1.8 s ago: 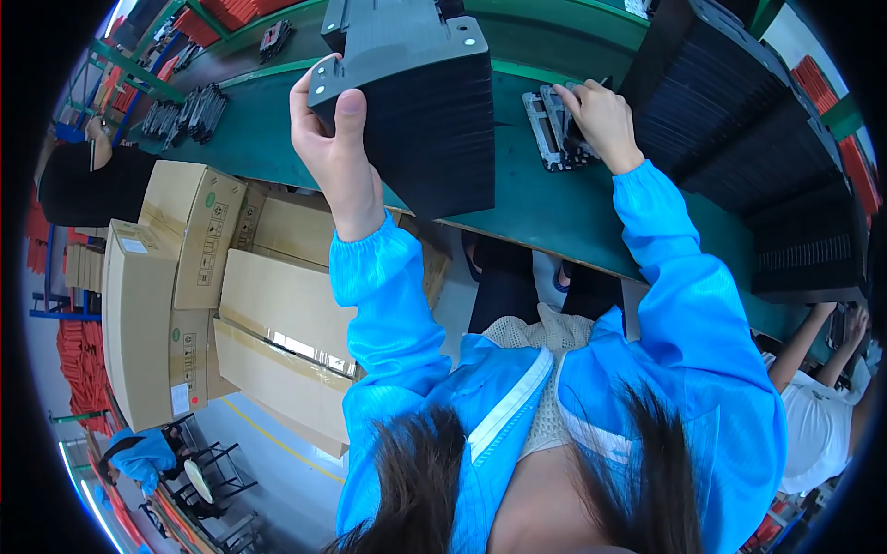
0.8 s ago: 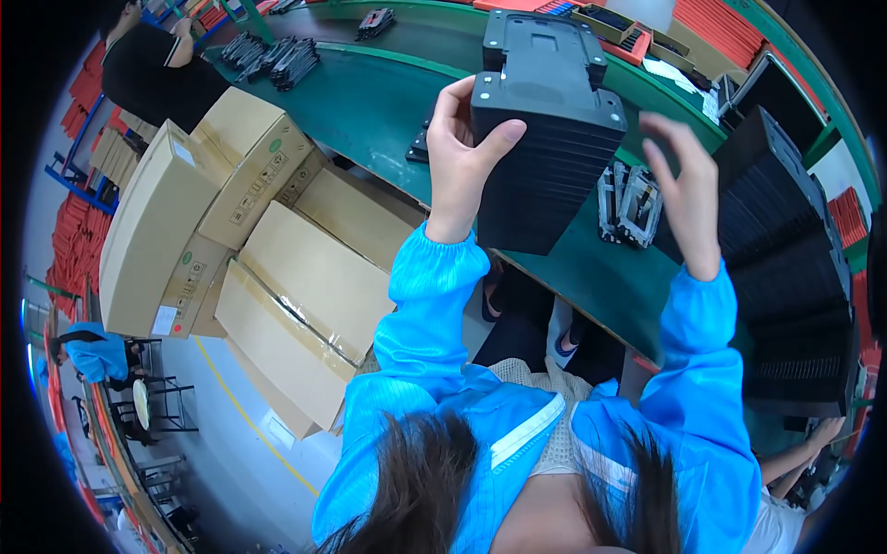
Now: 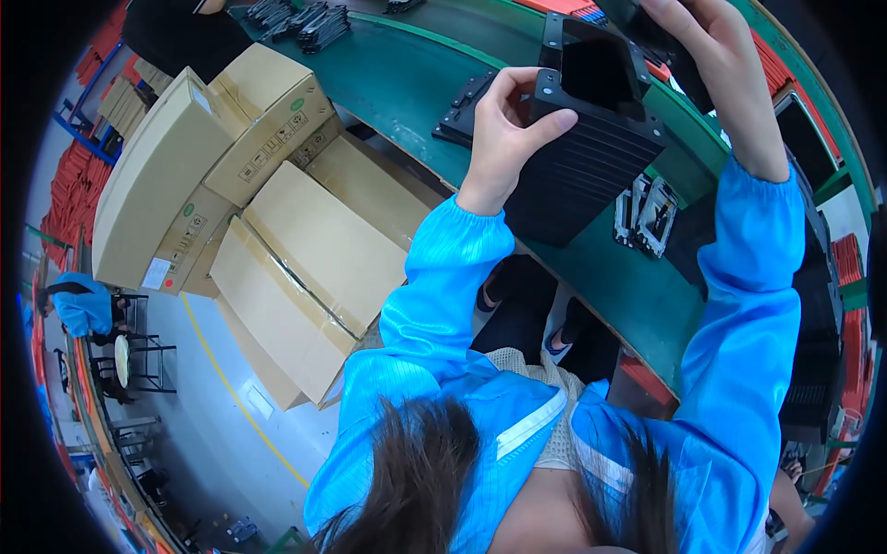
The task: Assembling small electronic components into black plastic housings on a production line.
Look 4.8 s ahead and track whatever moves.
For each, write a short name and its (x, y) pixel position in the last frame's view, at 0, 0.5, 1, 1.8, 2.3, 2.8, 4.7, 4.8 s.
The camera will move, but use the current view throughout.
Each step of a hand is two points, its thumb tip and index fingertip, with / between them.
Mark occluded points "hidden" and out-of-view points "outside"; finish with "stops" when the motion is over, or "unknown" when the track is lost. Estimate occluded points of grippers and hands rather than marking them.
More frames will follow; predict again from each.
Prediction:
black plastic tray: (663, 30) (471, 31) (479, 91) (488, 100) (492, 103) (487, 104) (474, 96) (469, 98)
left hand: (577, 121)/(547, 78) (505, 25)/outside (458, 88)/(431, 72) (519, 104)/(479, 81) (521, 111)/(484, 85) (457, 69)/(455, 52) (492, 122)/(451, 92) (484, 121)/(442, 96)
right hand: (616, 5)/outside (425, 1)/outside (576, 17)/outside (742, 178)/(745, 144) (752, 205)/(755, 177) (741, 214)/(752, 181) unknown

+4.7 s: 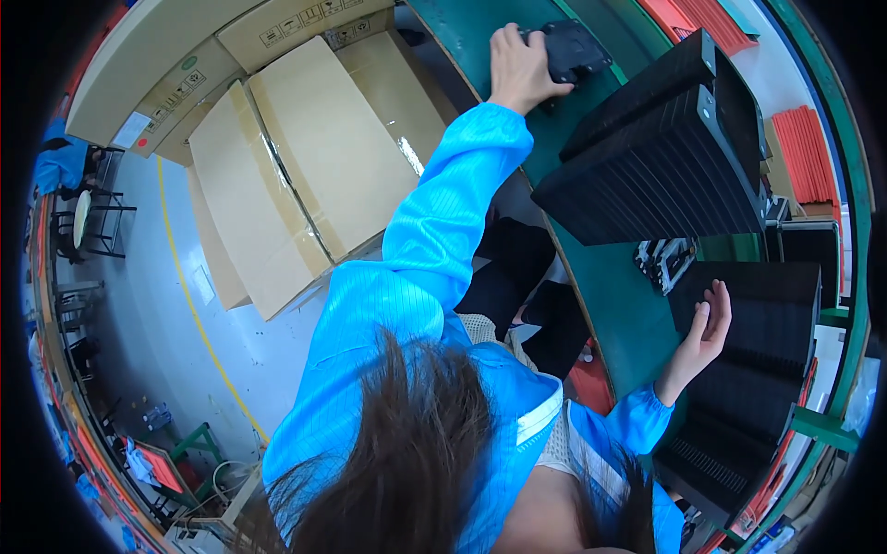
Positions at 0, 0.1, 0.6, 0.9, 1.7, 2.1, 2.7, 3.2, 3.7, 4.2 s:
phone screen with metal frame: (739, 114) (739, 114) (739, 114) (739, 114) (720, 122) (714, 123) (762, 166) (724, 337) (681, 238) (707, 274)
left hand: (568, 86)/(542, 36) (560, 81)/(530, 35) (568, 100)/(531, 58) (569, 101)/(535, 61) (703, 96)/(669, 85) (698, 89)/(669, 83) (688, 79)/(664, 76) (662, 316)/(657, 325) (684, 228)/(685, 216) (689, 298)/(694, 288)

